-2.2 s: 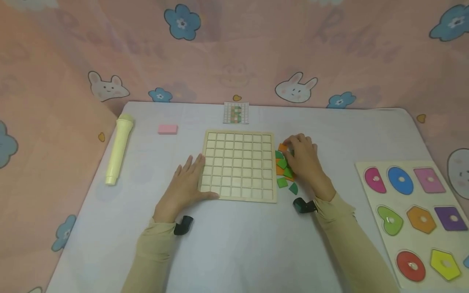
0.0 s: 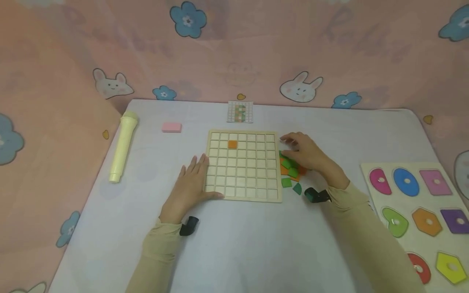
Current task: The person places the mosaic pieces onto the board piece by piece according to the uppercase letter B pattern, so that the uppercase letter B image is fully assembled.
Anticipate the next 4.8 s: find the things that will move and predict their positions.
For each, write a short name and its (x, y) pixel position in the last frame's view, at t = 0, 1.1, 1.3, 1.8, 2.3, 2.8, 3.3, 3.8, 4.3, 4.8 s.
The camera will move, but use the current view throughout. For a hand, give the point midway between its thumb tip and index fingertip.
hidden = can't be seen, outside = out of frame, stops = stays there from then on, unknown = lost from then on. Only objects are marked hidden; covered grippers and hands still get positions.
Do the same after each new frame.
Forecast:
green square tile: hidden (278, 147) (264, 146) (244, 142) stops
right hand: (287, 146) (288, 146) (274, 144) (252, 141) (250, 143) (264, 147) (298, 148) (292, 152) (287, 154) (287, 157)

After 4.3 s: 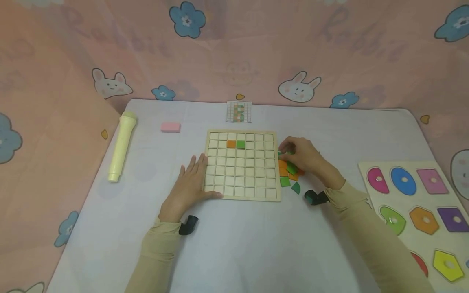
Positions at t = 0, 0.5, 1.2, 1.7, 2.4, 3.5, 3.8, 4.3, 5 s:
dark green quarter-circle tile: (281, 154) (281, 156) (254, 145) (249, 145) stops
green square tile: (294, 156) (294, 156) (294, 156) (294, 156) hidden (289, 158) (284, 154) (265, 150) (233, 151)
right hand: (285, 154) (285, 157) (262, 142) (256, 144) (279, 149) (297, 158) (292, 154) (274, 147) (242, 149)

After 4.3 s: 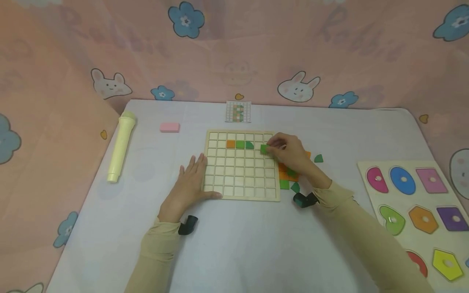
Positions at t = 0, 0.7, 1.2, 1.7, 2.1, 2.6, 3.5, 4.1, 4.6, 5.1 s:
green square tile: (265, 150) (232, 151) stops
green square tile: (292, 170) (292, 170) (292, 170) (292, 170) (292, 170) (292, 170) (289, 165) (284, 161) (284, 155) (283, 146)
right hand: (274, 147) (242, 149) (241, 150) (272, 152) (295, 161) (301, 163) (295, 163) (289, 164) (291, 160) (289, 159)

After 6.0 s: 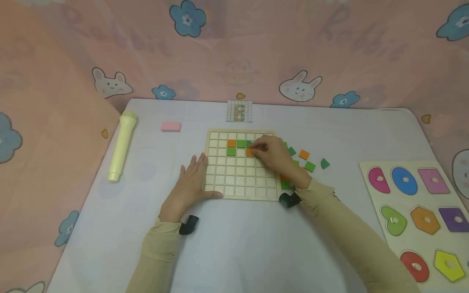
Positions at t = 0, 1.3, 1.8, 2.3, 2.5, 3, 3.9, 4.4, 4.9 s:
green square tile: (286, 146) (286, 146) (285, 148) (284, 152) (284, 153) (265, 151) (240, 161) stops
right hand: (257, 150) (287, 151) (287, 148) (288, 152) (289, 154) (272, 149) (248, 160) (265, 157) (293, 156)

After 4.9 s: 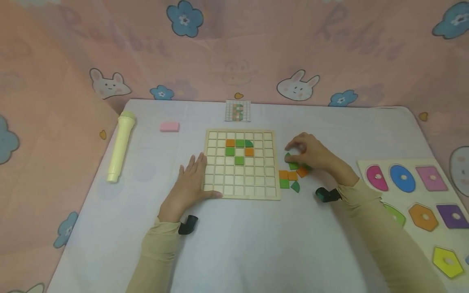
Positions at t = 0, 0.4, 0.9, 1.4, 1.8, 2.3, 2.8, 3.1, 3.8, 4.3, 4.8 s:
dark green quarter-circle tile: (288, 157) (287, 159) (286, 158) (267, 156) (249, 160) stops
orange square tile: (304, 154) (304, 154) (304, 154) (304, 154) (304, 154) (304, 154) (304, 154) (304, 154) (305, 155) (294, 153) (251, 154)
right hand: (291, 155) (293, 158) (291, 157) (273, 157) (257, 158) (255, 159) (256, 157) (265, 155) (309, 156) (297, 155) (258, 154)

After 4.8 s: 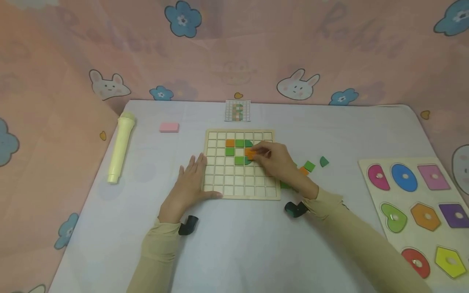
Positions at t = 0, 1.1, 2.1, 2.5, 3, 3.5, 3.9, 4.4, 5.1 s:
orange square tile: (251, 154) (229, 160) stops
green square tile: (292, 165) (292, 165) (292, 165) (292, 165) (289, 167) (279, 157) (246, 164) (227, 169) (228, 170)
right hand: (258, 154) (237, 159) (281, 159) (286, 163) (291, 169) (282, 155) (255, 163) (236, 168) (240, 168)

